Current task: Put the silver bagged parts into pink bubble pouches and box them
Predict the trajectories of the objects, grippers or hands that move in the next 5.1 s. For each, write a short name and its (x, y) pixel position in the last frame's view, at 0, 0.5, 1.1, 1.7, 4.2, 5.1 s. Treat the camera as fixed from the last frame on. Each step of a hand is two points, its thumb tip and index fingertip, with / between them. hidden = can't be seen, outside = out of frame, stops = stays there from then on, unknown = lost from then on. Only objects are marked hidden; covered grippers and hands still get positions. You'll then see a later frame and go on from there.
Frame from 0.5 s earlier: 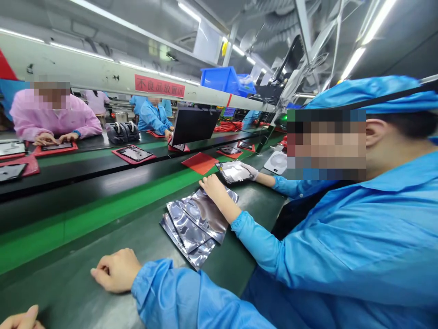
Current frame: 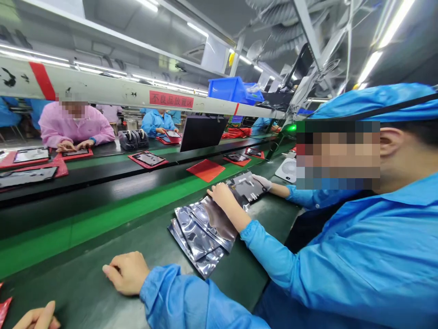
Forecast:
right hand: (104, 268)/(109, 272) (105, 277)/(107, 276) outside outside (92, 295)/(104, 304) (83, 317)/(97, 315)

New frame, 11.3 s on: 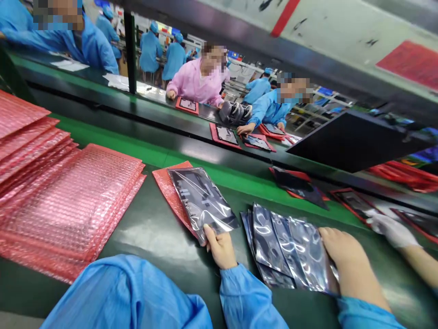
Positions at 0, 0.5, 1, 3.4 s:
silver bagged part: (203, 201) (209, 206) (205, 213) (226, 207)
pink bubble pouch: (172, 190) (181, 182) hidden (172, 174)
right hand: (204, 228)/(204, 251) (209, 229)/(202, 251) (206, 254)/(200, 248) (256, 229)/(251, 221)

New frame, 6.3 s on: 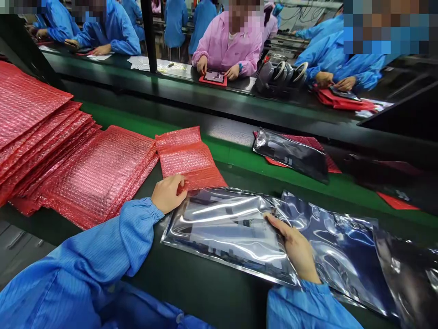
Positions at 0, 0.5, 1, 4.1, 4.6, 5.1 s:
silver bagged part: (229, 233) (236, 208) (233, 206) hidden hidden hidden
pink bubble pouch: (188, 161) (189, 155) (188, 166) (151, 301) (156, 217) (87, 83)
left hand: (182, 189)/(183, 187) (177, 184)/(172, 187) (195, 200)/(194, 207) outside (63, 176)/outside outside
right hand: (273, 226)/(261, 218) (280, 221)/(271, 213) (263, 216)/(254, 209) unknown

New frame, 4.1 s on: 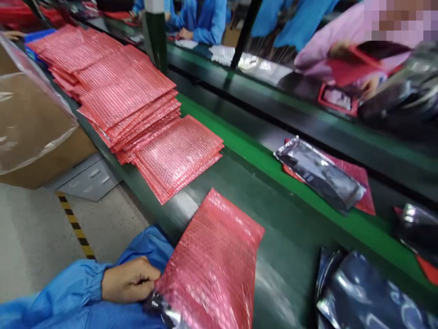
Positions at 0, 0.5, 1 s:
pink bubble pouch: (214, 265) (268, 216) (257, 97)
left hand: (170, 283)/(144, 285) (234, 165)/(212, 177) (190, 47)/(189, 59)

